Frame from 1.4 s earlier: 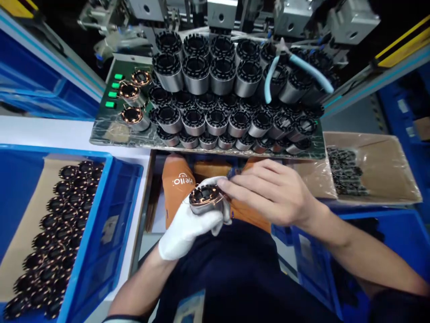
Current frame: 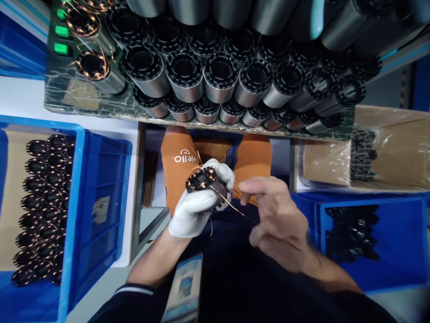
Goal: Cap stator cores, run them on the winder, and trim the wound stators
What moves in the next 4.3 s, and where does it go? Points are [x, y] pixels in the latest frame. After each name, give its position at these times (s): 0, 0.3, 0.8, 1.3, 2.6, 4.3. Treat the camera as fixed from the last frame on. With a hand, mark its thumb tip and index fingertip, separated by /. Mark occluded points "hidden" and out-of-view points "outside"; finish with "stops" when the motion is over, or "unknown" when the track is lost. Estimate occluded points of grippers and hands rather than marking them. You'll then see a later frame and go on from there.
copper-wound stator: [203, 182] [202, 177] [211, 194] [200, 205] [238, 191] [156, 201]
copper-wound stator: [98, 72] [98, 72] [98, 72] [98, 72] [98, 72] [62, 15]
left hand: [222, 195]/[223, 180] [222, 177]/[214, 169] [233, 202]/[221, 151] [218, 206]/[216, 189] [232, 226]/[224, 214] [144, 205]/[153, 184]
right hand: [259, 242]/[259, 248] [214, 233]/[239, 243] [213, 189]/[214, 179] [277, 158]/[282, 165] [252, 196]/[263, 207] [62, 69]/[76, 80]

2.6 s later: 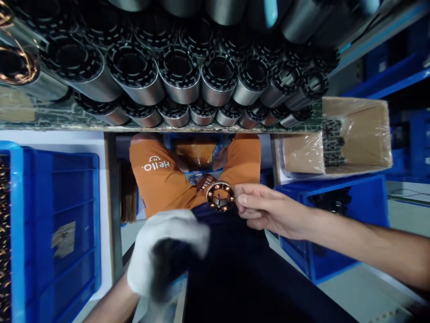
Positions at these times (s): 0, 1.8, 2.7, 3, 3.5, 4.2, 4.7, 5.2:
copper-wound stator: [220, 197] [130, 219] [43, 81] stops
copper-wound stator: [27, 74] outside [213, 206] [182, 195] [172, 201] [187, 192] [152, 177] [147, 186]
left hand: [215, 238]/[208, 223] [112, 229]/[125, 201] [134, 171]/[72, 121] [200, 207]/[166, 153] [206, 209]/[192, 185] [210, 208]/[186, 169] [169, 191]/[166, 156] [142, 196]/[174, 171]
right hand: [233, 202]/[248, 210] outside [202, 226]/[209, 217] [175, 234]/[171, 203] [213, 217]/[208, 222] [210, 194]/[221, 211] [216, 194]/[228, 207] [209, 222]/[222, 232]

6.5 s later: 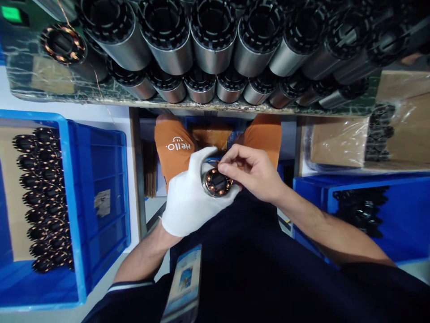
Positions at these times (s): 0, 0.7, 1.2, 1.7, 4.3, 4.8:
copper-wound stator: [218, 180] [210, 192] [208, 212] [228, 197] [30, 53] [24, 48]
copper-wound stator: hidden hidden hidden hidden [150, 198] [202, 175]
left hand: [230, 183]/[214, 151] [218, 187]/[217, 178] [221, 210]/[221, 191] [235, 217]/[226, 193] [41, 68]/outside [220, 214]/[203, 141]
right hand: [212, 173]/[221, 170] [241, 175]/[226, 172] [229, 204]/[247, 212] [239, 193]/[254, 200] [130, 228]/[137, 217] [195, 192]/[196, 186]

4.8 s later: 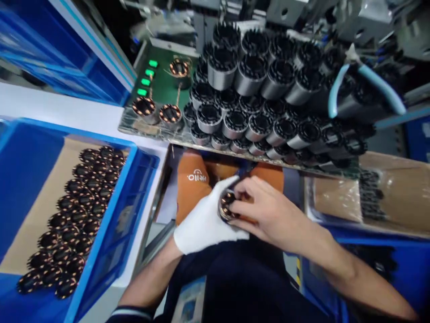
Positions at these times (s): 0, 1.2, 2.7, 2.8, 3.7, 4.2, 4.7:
copper-wound stator: [228, 206] [214, 194] [236, 218] [235, 217] [231, 225] [229, 247] [249, 244]
right hand: [231, 219]/[232, 214] [268, 226]/[265, 231] [244, 202]/[246, 205] [246, 202]/[248, 207] [260, 210]/[245, 191] [264, 239]/[274, 248] [272, 237]/[282, 242]

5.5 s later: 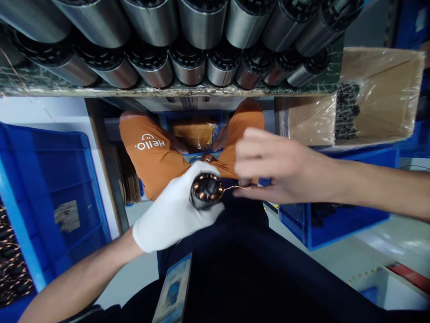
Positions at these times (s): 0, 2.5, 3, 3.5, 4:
copper-wound stator: [206, 191] outside stops
copper-wound stator: hidden [160, 166] [162, 166] [124, 150] [171, 164]

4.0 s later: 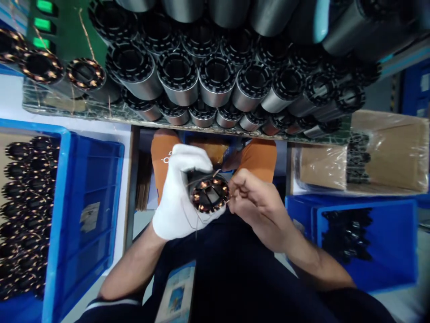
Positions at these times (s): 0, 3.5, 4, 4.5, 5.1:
copper-wound stator: [210, 195] [228, 230] [237, 229] [237, 217] [216, 199]
left hand: [231, 198]/[210, 167] [244, 216]/[244, 216] [245, 227]/[243, 227] [241, 217]/[246, 204] [231, 202]/[231, 191]
right hand: [234, 205]/[235, 212] [251, 222]/[271, 224] [252, 235]/[268, 239] [269, 249]/[268, 237] [399, 134]/[381, 122]

